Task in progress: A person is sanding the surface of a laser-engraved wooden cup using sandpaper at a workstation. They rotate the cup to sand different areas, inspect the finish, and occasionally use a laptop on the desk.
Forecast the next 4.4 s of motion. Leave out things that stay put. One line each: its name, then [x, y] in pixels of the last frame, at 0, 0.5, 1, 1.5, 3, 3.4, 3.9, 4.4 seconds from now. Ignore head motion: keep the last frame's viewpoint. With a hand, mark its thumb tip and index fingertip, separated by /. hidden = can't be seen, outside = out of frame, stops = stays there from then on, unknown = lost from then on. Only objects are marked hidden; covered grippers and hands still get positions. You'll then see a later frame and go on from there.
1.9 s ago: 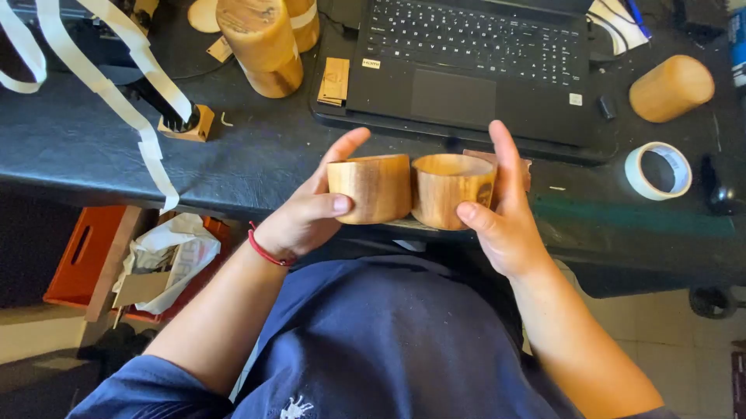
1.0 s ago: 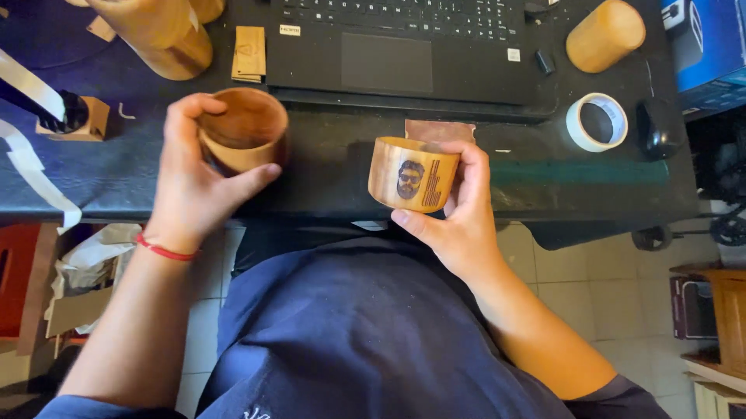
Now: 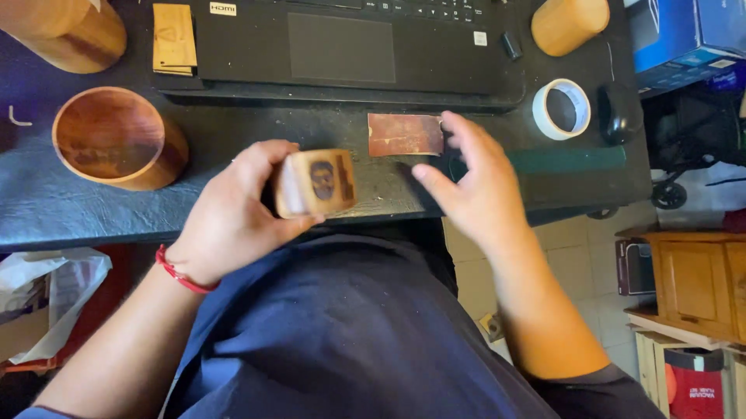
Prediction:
wooden cup with engraved face: [315, 183] [301, 175] [294, 165] [299, 167] [294, 171] [319, 174] [319, 185] [328, 188]
reddish-brown sandpaper piece: [404, 135] [437, 125] [443, 155] [426, 184] [440, 162] [364, 169] [356, 154] [347, 131]
left hand: [317, 224]/[295, 151] [311, 219]/[276, 134] [306, 208]/[263, 137] [306, 206]/[264, 134] [314, 231]/[250, 114] [329, 222]/[306, 161] [329, 230]/[320, 168] [337, 239]/[313, 171]
right hand: [420, 172]/[445, 115] [467, 128]/[462, 132] [475, 164]/[470, 160] [463, 180]/[461, 187] [451, 180]/[445, 185] [354, 207]/[353, 204] [352, 215]/[351, 212] [363, 192]/[353, 191]

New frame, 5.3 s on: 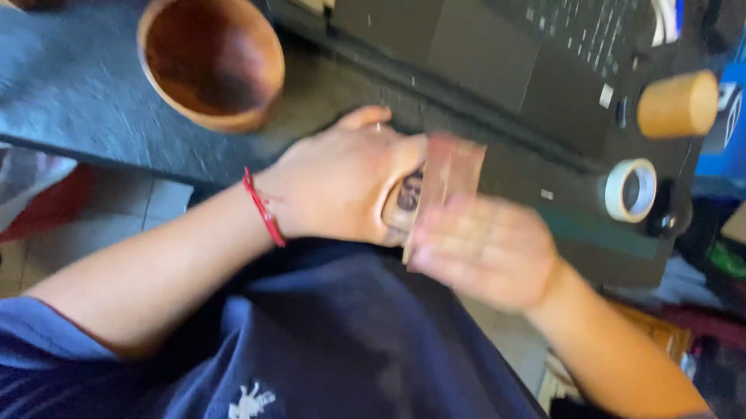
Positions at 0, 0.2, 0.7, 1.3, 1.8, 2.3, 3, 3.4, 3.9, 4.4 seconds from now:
reddish-brown sandpaper piece: [446, 189] [466, 202] [460, 187] [451, 187] [452, 200] [473, 185] [481, 154] [487, 180] [488, 156] [466, 147]
left hand: [418, 237]/[416, 182] [403, 246]/[404, 180] [417, 238]/[406, 170] [415, 247]/[408, 182] [413, 236]/[404, 181] [419, 245]/[416, 178] [402, 244]/[415, 183] [422, 251]/[418, 181] [415, 248]/[406, 188] [412, 244]/[404, 184]
right hand: [427, 269]/[415, 261] [435, 273]/[440, 266] [436, 255]/[424, 248] [436, 242]/[428, 230] [419, 265]/[417, 260] [446, 259]/[428, 246] [465, 213]/[448, 210] [468, 251]/[456, 239] [471, 213]/[462, 204] [454, 207]/[426, 209]

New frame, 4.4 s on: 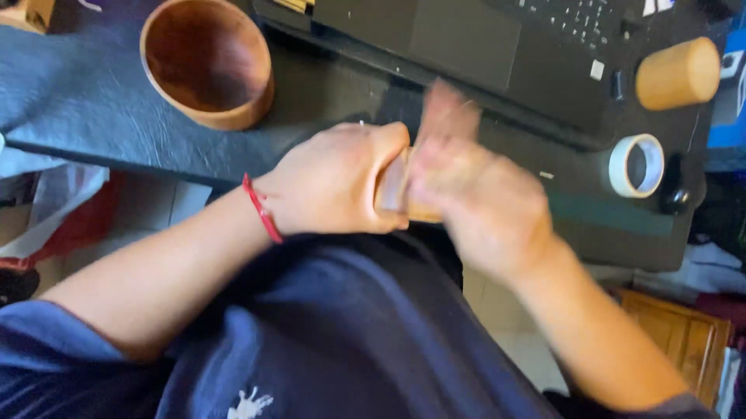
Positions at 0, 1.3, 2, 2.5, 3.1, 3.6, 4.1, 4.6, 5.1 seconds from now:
reddish-brown sandpaper piece: [444, 128] [419, 181] [447, 190] [458, 226] [457, 244] [457, 205] [469, 145] [475, 185] [471, 168]
left hand: [405, 229]/[393, 171] [410, 213]/[433, 152] [407, 220]/[393, 170] [404, 221]/[430, 162] [404, 218]/[389, 173] [405, 224]/[389, 172] [409, 218]/[386, 172] [406, 224]/[389, 171] [407, 224]/[390, 172]
right hand: [438, 187]/[412, 192] [399, 256]/[392, 250] [432, 223]/[448, 200] [487, 206]/[460, 194] [444, 211]/[431, 198] [471, 196]/[476, 191] [448, 235]/[450, 185] [472, 210]/[464, 219] [452, 195]/[440, 198]

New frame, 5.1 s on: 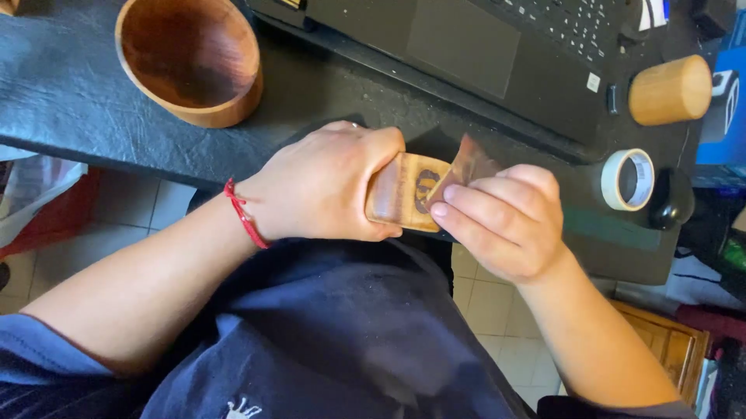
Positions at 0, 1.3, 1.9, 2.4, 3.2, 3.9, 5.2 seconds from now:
reddish-brown sandpaper piece: [469, 177] [455, 163] [441, 136] [440, 181] [462, 160] [442, 141] [451, 158]
left hand: [400, 232]/[384, 178] [403, 229]/[380, 181] [406, 223]/[382, 179] [418, 230]/[385, 177] [410, 224]/[383, 185] [403, 233]/[385, 183] [404, 232]/[393, 184]
right hand: [448, 204]/[435, 207] [419, 242]/[409, 234] [446, 193]/[422, 165] [418, 241]/[409, 225] [467, 223]/[465, 176] [457, 201]/[455, 148] [459, 205]/[468, 154]

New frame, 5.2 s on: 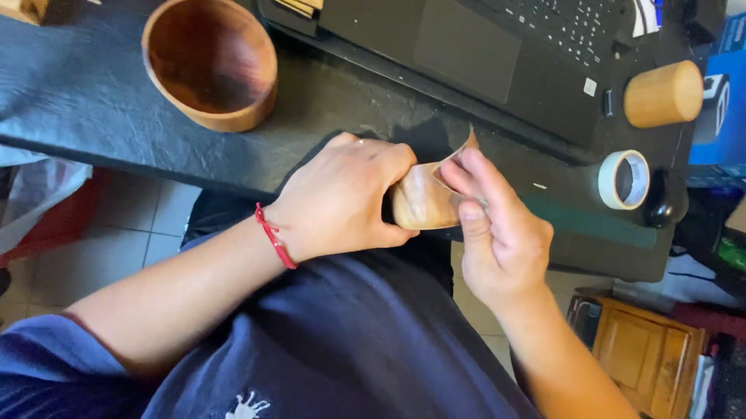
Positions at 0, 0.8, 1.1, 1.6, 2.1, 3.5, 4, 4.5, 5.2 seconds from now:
wooden cup with engraved face: [427, 198] [430, 198] [430, 194] [439, 195] [439, 207] [500, 283] [520, 308] [515, 281] [528, 307]
reddish-brown sandpaper piece: [458, 161] [455, 133] [471, 135] [478, 164] [469, 168] [558, 258] [574, 296] [556, 289] [575, 320]
left hand: [412, 232]/[401, 186] [411, 233]/[405, 189] [417, 226]/[400, 192] [422, 230]/[396, 196] [411, 248]/[424, 194] [483, 315]/[480, 286] [490, 360]/[471, 318] [473, 291]/[471, 306] [505, 332]/[468, 324]
right hand: [467, 206]/[475, 157] [466, 185]/[473, 127] [464, 194]/[465, 138] [468, 222]/[480, 175] [443, 243]/[486, 174] [572, 342]/[557, 274] [612, 338]/[560, 238] [584, 332]/[565, 227] [571, 335]/[544, 206]

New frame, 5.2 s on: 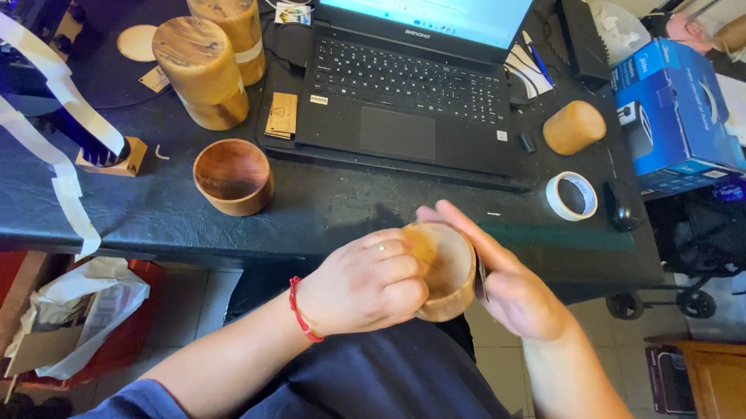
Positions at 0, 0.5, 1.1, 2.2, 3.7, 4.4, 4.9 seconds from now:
wooden cup with engraved face: [438, 270] [457, 251] [465, 289] [452, 245] [432, 244] [373, 229] [367, 225]
reddish-brown sandpaper piece: [481, 277] hidden hidden hidden [472, 229] [392, 228] [384, 197]
left hand: [424, 288]/[406, 295] [460, 268]/[452, 286] [468, 316]/[447, 323] [449, 295]/[429, 271] [416, 281]/[412, 233] [379, 266]/[358, 221] [366, 263]/[339, 223]
right hand: [475, 284]/[441, 209] [528, 246]/[468, 207] [518, 227]/[424, 251] [512, 207]/[432, 195] [467, 316]/[472, 201] [389, 259]/[390, 209] [384, 236]/[391, 194]

